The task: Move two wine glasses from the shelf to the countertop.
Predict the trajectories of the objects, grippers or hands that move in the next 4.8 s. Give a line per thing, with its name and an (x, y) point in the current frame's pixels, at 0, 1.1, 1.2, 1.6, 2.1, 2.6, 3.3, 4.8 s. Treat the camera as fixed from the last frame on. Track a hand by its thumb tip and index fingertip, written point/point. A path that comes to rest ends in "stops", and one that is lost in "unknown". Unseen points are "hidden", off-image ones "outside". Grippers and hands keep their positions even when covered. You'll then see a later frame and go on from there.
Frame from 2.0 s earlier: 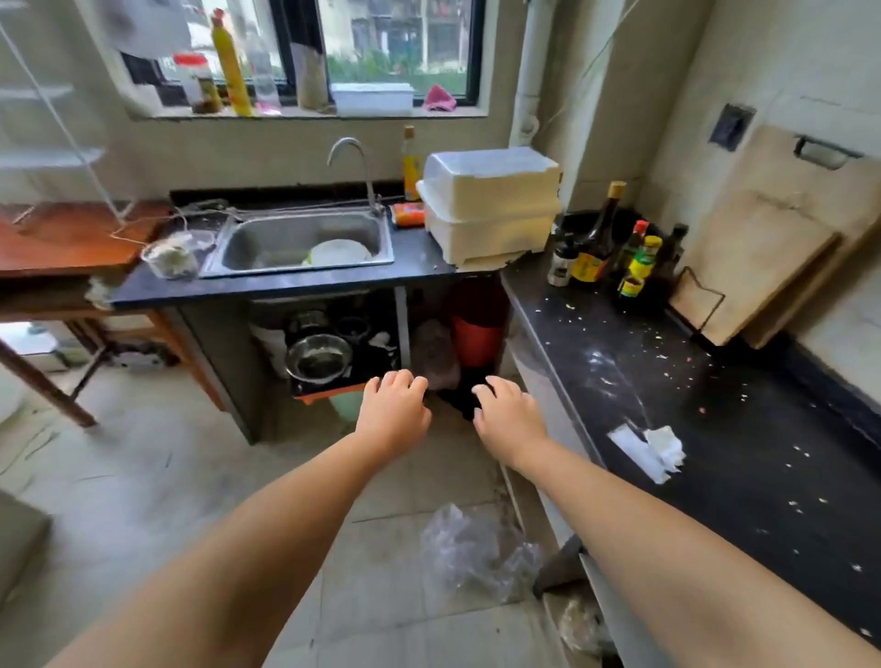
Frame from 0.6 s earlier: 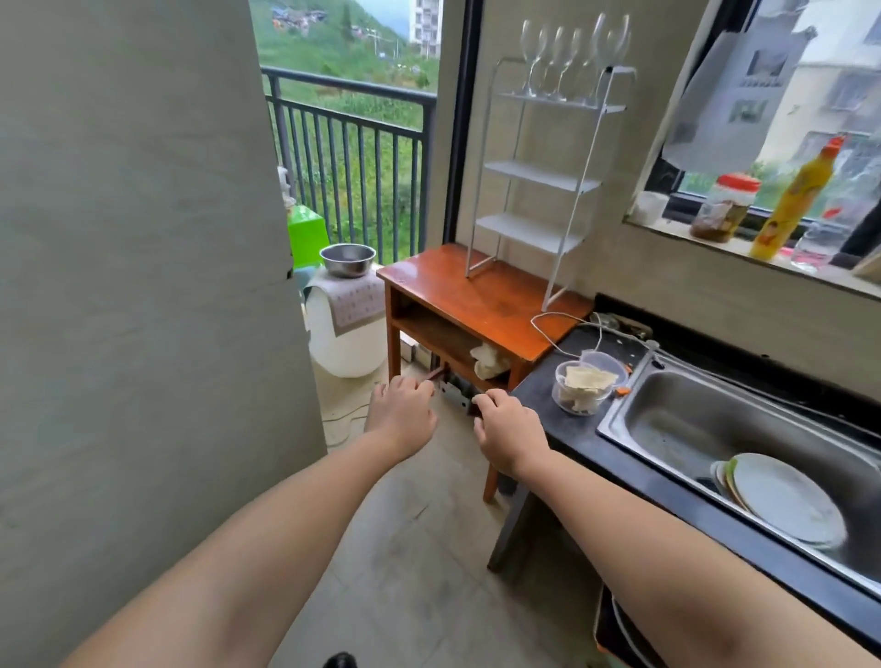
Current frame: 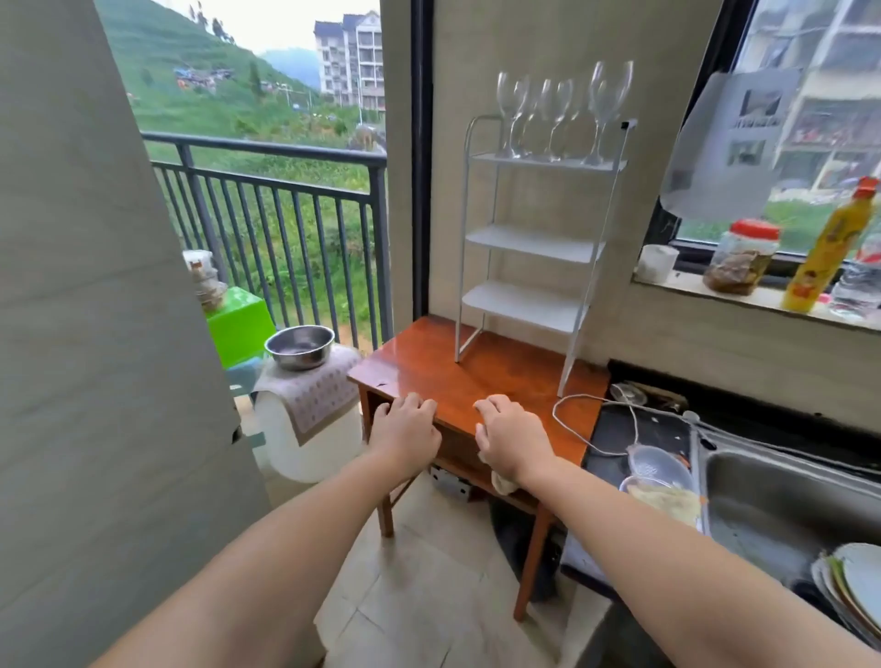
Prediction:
small wine glass: (552, 113) (552, 113) (552, 113) (552, 109) (543, 86) (500, 170) (454, 380) hidden
large wine glass: (606, 105) (606, 105) (606, 105) (610, 104) (607, 78) (584, 170) (517, 414) hidden
left hand: (431, 422)/(431, 412) (539, 138)/(541, 146) (544, 135)/(548, 145) (553, 136)/(553, 143) (547, 108)/(552, 118) (506, 194)/(509, 201) (455, 407)/(453, 416) unknown
right hand: (478, 420)/(475, 401) (588, 134)/(600, 129) (589, 136)/(599, 134) (607, 136)/(599, 137) (595, 106)/(581, 118) (567, 194)/(555, 206) (505, 436)/(497, 442) unknown

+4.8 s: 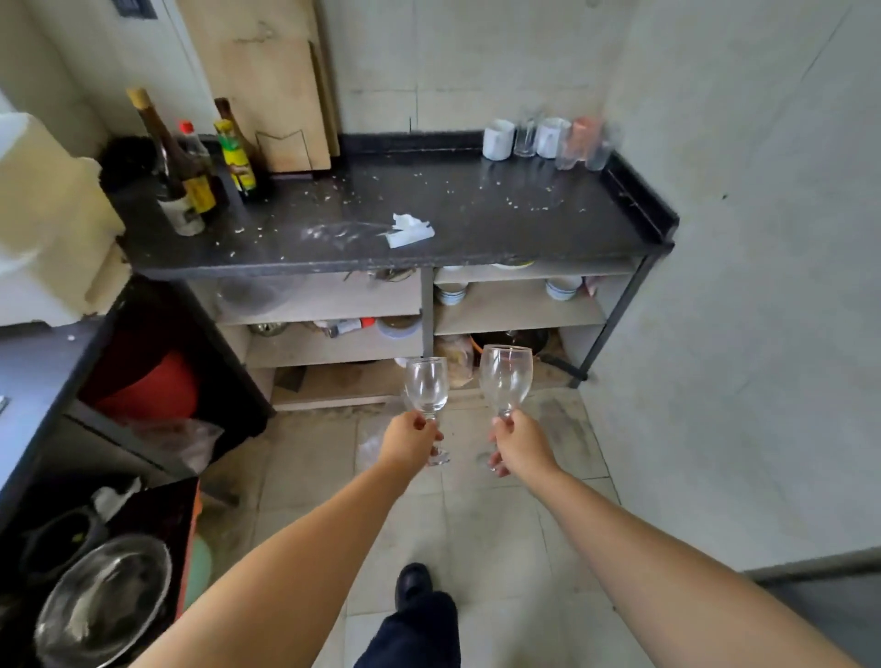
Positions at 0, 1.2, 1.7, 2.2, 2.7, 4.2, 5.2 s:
small wine glass: (428, 394) (516, 157) (516, 133) (515, 141) (515, 143) hidden hidden
large wine glass: (504, 391) (563, 151) (548, 132) (541, 140) (541, 139) hidden hidden
left hand: (428, 424)/(435, 432) (514, 180)/(518, 183) (515, 151)/(519, 155) (514, 156)/(516, 161) (510, 159)/(507, 160) (416, 228)/(401, 237) outside
right hand: (498, 417)/(494, 426) (557, 172)/(553, 177) (540, 149)/(537, 156) (533, 156)/(528, 162) (538, 159)/(539, 158) (422, 214)/(401, 214) outside

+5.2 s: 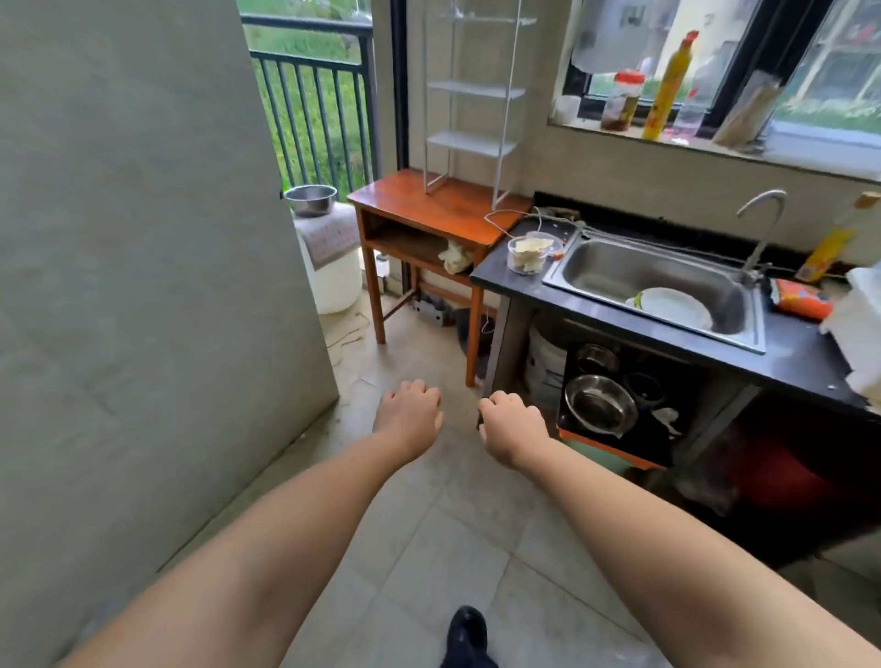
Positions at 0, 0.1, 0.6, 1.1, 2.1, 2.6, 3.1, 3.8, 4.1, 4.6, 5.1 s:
medium wine glass: hidden hidden outside outside outside outside outside (430, 70) (465, 138) (573, 291) (703, 478)
small wine glass: hidden hidden outside outside outside outside outside (465, 67) (493, 147) (600, 339) (714, 591)
left hand: (440, 404)/(436, 399) (428, 369)/(424, 364) (401, 245)/(398, 252) (392, 165)/(392, 169) outside/(451, 3) outside/(458, 9) outside/(455, 5) (435, 92)/(438, 106) (469, 161)/(467, 174) (569, 329)/(554, 328) (663, 513)/(646, 503)
right hand: (488, 421)/(484, 408) (468, 382)/(464, 370) (431, 256)/(430, 254) (413, 171)/(415, 171) outside outside outside (459, 86)/(452, 86) (486, 166)/(477, 162) (585, 354)/(576, 347) (684, 586)/(676, 572)

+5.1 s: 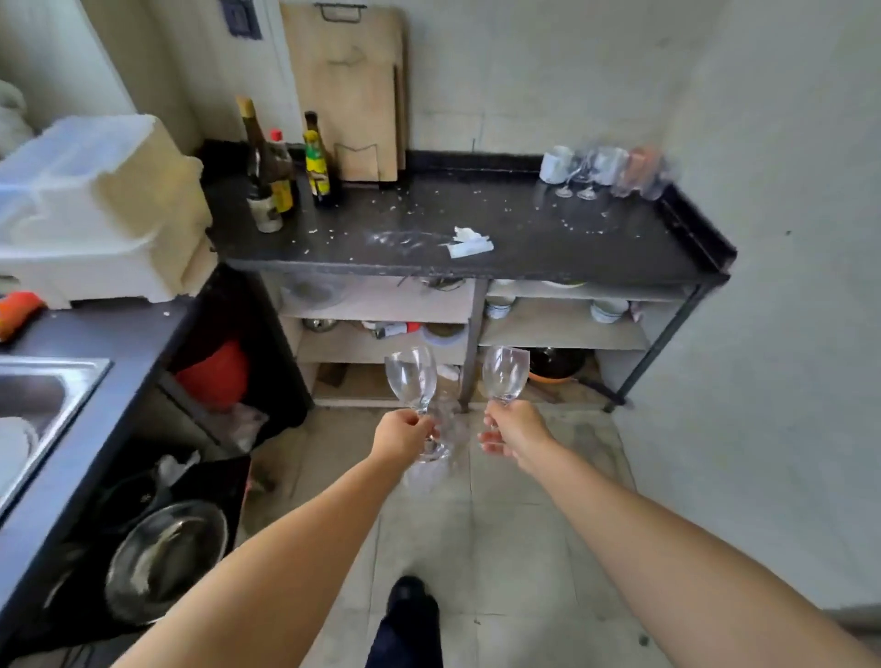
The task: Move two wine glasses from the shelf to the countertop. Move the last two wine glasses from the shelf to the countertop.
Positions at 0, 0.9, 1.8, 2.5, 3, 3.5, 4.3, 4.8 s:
medium wine glass: (414, 390) (605, 230) (639, 183) (641, 190) (646, 181) (646, 181) (646, 181) hidden
small wine glass: (504, 384) (672, 241) (678, 187) (672, 189) (672, 187) (672, 187) (672, 187) hidden
left hand: (429, 426)/(437, 439) (603, 261)/(601, 267) (637, 201)/(633, 209) (636, 202)/(628, 209) (636, 202)/(627, 202) (613, 193)/(609, 189) (535, 253)/(518, 248) (472, 421)/(445, 423)
right hand: (487, 407)/(484, 412) (656, 263)/(652, 264) (666, 204)/(662, 206) (658, 204)/(657, 206) (660, 212)/(658, 216) (644, 210)/(638, 207) (562, 245)/(551, 250) (475, 365)/(463, 375)

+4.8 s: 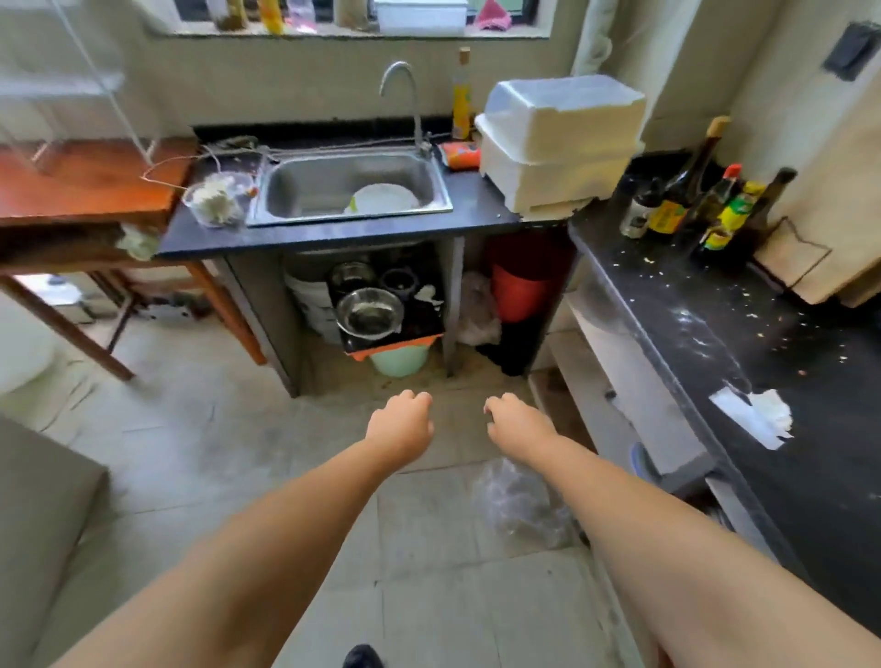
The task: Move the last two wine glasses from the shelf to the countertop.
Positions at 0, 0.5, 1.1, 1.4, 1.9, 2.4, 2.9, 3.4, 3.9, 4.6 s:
small wine glass: hidden hidden outside outside outside outside outside outside outside (2, 222)
small wine glass: hidden hidden outside outside outside outside outside outside outside (36, 209)
left hand: (425, 416)/(425, 400) (121, 372)/(126, 363) (3, 226)/(11, 225) outside outside outside outside outside outside (12, 246)/(6, 252)
right hand: (498, 416)/(491, 413) (206, 365)/(211, 360) (67, 213)/(74, 217) outside outside outside outside outside outside (47, 236)/(26, 236)

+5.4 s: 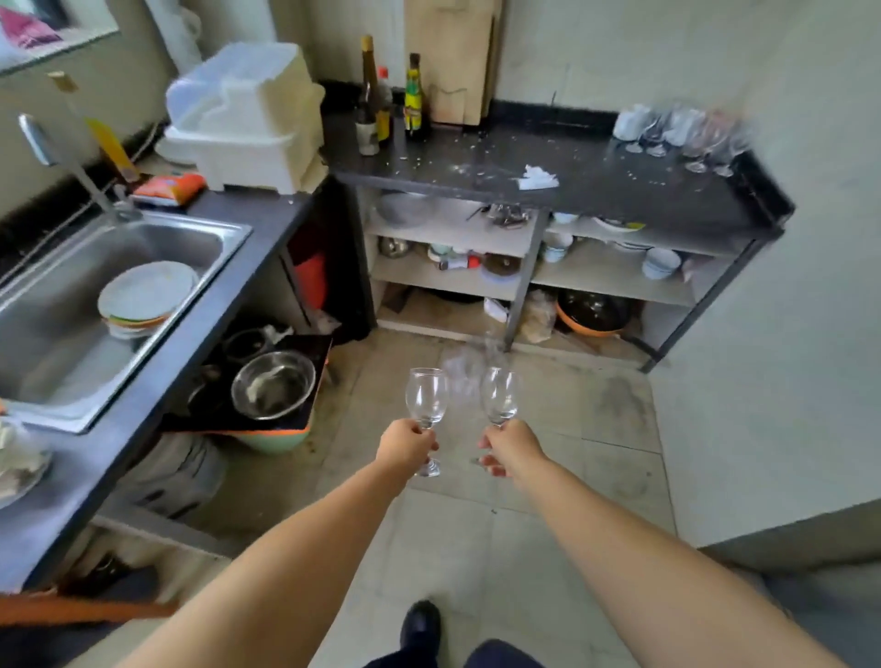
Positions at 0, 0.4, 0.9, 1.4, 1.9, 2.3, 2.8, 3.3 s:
small wine glass: (427, 408) (523, 326) (611, 234) (620, 160) (634, 137) (652, 124) (649, 129) (651, 133)
small wine glass: (498, 405) (586, 343) (669, 246) (666, 171) (671, 141) (684, 133) (672, 143) (670, 147)
left hand: (424, 436)/(434, 442) (514, 352)/(519, 358) (599, 264)/(607, 265) (609, 187)/(614, 187) (623, 161)/(625, 161) (645, 146)/(649, 143) stops
right hand: (490, 436)/(481, 440) (570, 370)/(560, 371) (652, 269)/(644, 270) (652, 196)/(646, 195) (661, 161)/(656, 163) (671, 147)/(666, 152) (659, 156)/(656, 157) (656, 157)/(656, 161)

